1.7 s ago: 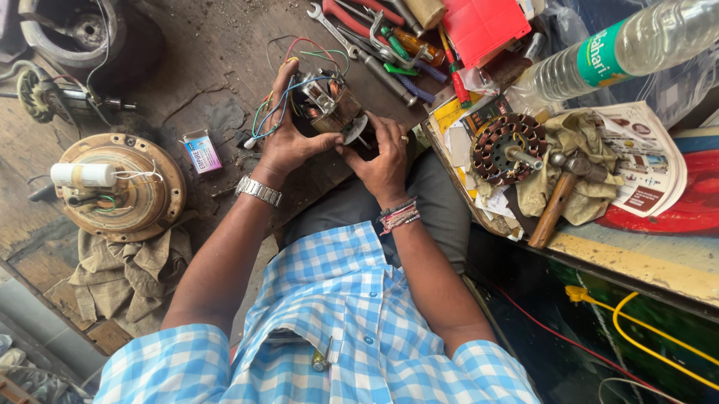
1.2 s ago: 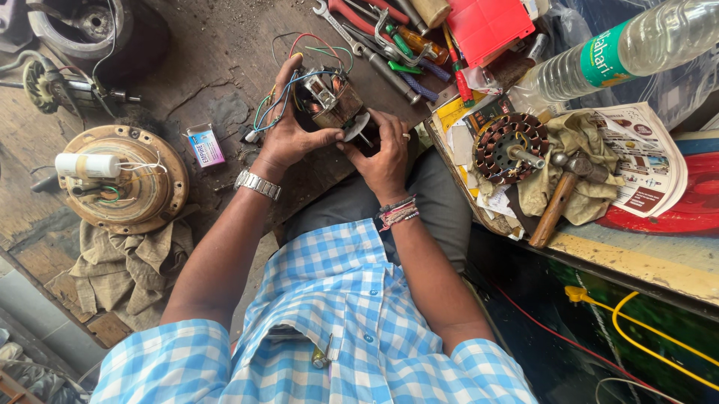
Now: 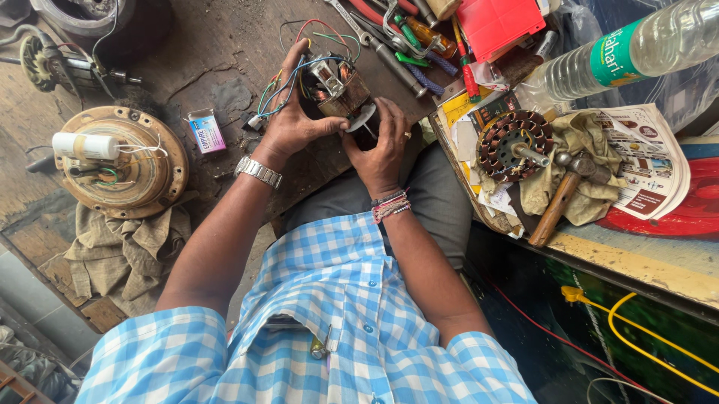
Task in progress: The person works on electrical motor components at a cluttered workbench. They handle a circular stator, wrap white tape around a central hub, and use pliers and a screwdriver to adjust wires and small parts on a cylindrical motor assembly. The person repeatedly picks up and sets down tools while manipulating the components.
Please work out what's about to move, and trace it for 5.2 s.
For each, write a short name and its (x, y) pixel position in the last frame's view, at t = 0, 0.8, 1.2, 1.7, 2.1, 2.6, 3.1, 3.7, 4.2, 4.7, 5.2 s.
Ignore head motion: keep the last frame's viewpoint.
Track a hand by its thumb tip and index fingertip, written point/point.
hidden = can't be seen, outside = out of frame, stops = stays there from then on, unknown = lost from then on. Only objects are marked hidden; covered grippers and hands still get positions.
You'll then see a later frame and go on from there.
small electric motor with coloured wires: (338, 91) (342, 90) (338, 89) (322, 93) (323, 90) (324, 91) (310, 91) (312, 99) (317, 102) stops
red-handled pliers: (371, 8) (371, 8) (371, 8) (371, 8) (371, 8) (371, 8) (371, 8) (371, 8) (371, 8) outside outside
left hand: (346, 133)/(303, 41) (352, 128)/(306, 39) (342, 124)/(316, 49) (316, 114)/(313, 48) (313, 103)/(306, 48) (330, 124)/(318, 62) (315, 128)/(312, 65) (311, 134)/(312, 73) (314, 135)/(317, 75) (317, 140)/(320, 82) (317, 139)/(320, 81)
right hand: (344, 129)/(379, 99) (343, 133)/(380, 97) (335, 141)/(370, 109) (336, 130)/(350, 91) (309, 138)/(331, 111) (369, 108)/(377, 95) (370, 86)/(369, 71) (294, 44)/(298, 31) outside outside outside

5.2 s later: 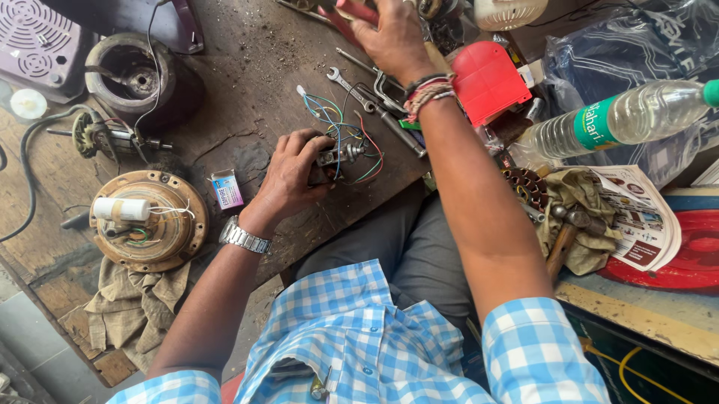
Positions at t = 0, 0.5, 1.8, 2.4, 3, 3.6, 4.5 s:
small electric motor with coloured wires: (327, 159) (330, 156) (338, 149) (340, 149) (336, 151) (338, 149) (319, 138)
red-handled pliers: (348, 13) (450, 151) (388, 180) (385, 174) (382, 174) (381, 173) (383, 216)
left hand: (326, 190)/(331, 140) (328, 185)/(332, 136) (334, 177)/(339, 129) (335, 178)/(337, 129) (340, 179)/(334, 126) (341, 175)/(336, 126) (327, 167)/(320, 116)
right hand: (346, 11)/outside (451, 187)/(450, 174) (382, 213)/(379, 182) (381, 207)/(378, 181) (380, 214)/(378, 204) (383, 214)/(376, 207) (391, 241)/(388, 217)

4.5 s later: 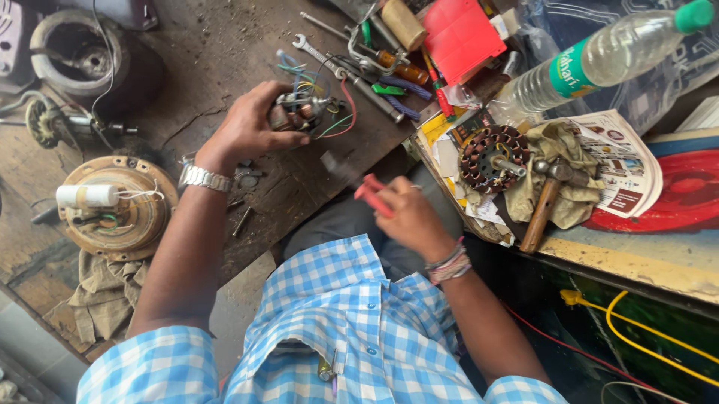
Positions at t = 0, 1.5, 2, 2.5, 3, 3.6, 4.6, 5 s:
red-handled pliers: (366, 190) (316, 191) stops
left hand: (303, 143)/(292, 91) (295, 160)/(287, 101) stops
right hand: (377, 214)/(372, 190) (316, 116)/(329, 115) (320, 119)/(327, 114) (326, 121)/(331, 114) (331, 111)/(332, 111) (329, 115)/(333, 113) (344, 179)/(344, 167) (399, 129)/(408, 105)

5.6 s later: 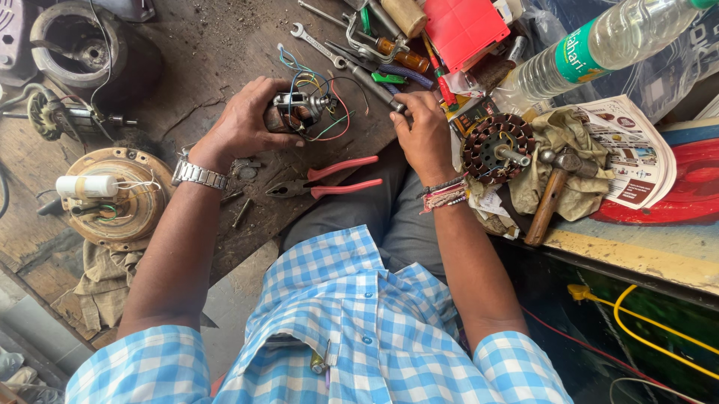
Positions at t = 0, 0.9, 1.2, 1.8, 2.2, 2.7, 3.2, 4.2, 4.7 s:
green-handled screwdriver: (365, 20) (401, 26) (414, 28) (445, 41) (432, 30) (416, 18) (400, 6) (372, 102) (370, 102)
small tan oil bottle with red cap: (404, 16) (404, 16) (404, 16) (404, 16) (393, 1) outside (361, 7) stops
small clear plastic bag: outside outside outside outside outside outside outside (435, 26) (435, 26)
right hand: (392, 115)/(397, 96) (312, 14)/(358, 21) (392, 24)/(413, 10) (436, 46)/(445, 40) (383, 14)/outside outside (372, 24)/outside (366, 109)/(369, 96) (364, 110)/(365, 96)

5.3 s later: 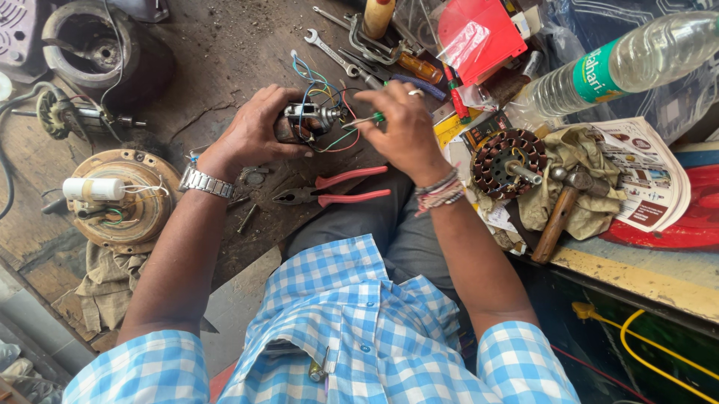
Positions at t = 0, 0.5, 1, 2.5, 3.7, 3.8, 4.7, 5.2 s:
small electric motor with coloured wires: (300, 120) (299, 121) (301, 121) (298, 121) (304, 120) (305, 115) (323, 118) (316, 119)
green-handled screwdriver: (374, 118) (354, 125) (375, 104) (380, 110) (368, 111) (383, 93) (411, 94) (411, 94)
left hand: (308, 158)/(304, 96) (307, 159)/(304, 98) (308, 157)/(304, 97) (305, 159)/(301, 98) (309, 157)/(304, 97) (311, 153)/(303, 94) (329, 148)/(311, 96) (328, 145)/(303, 98)
right hand: (360, 125)/(359, 100) (347, 122)/(340, 108) (367, 119)/(371, 96) (364, 119)/(375, 101) (373, 112)/(372, 109) (385, 98)/(383, 83) (411, 95)/(408, 75) (360, 122)/(359, 107)

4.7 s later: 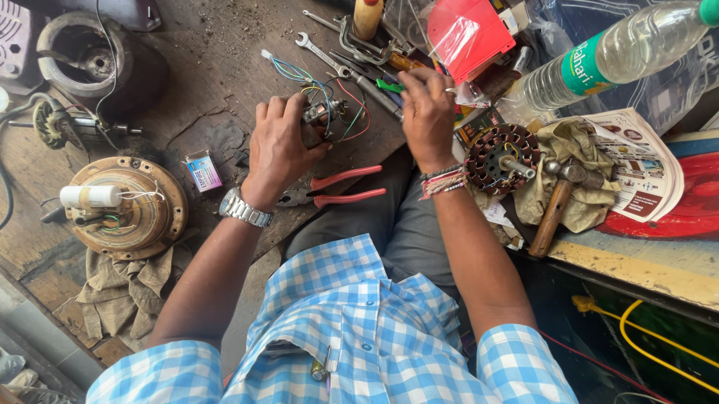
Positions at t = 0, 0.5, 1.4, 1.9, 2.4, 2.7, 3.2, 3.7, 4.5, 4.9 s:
small electric motor with coloured wires: (317, 120) (310, 122) (298, 120) stops
small black carbon brush holder: hidden hidden hidden (246, 160) (250, 158) (262, 159) (234, 142) (252, 139) (313, 157) (318, 162)
left hand: (324, 149)/(305, 98) (324, 147)/(296, 100) (317, 149)/(276, 109) (232, 146)/(219, 144) (239, 161)/(238, 156) (265, 170)/(253, 146) (239, 152)/(232, 127) (263, 149)/(248, 130) (309, 171)/(305, 149) (311, 170)/(314, 150)
right hand: (404, 95)/(400, 75) (354, 123)/(353, 108) (325, 149)/(327, 108) (362, 173)/(366, 147) (348, 188)/(347, 168) (331, 187)/(329, 165) (253, 189)/(240, 184) (297, 174)/(299, 155) (335, 163)/(336, 155) (339, 166)/(337, 158)

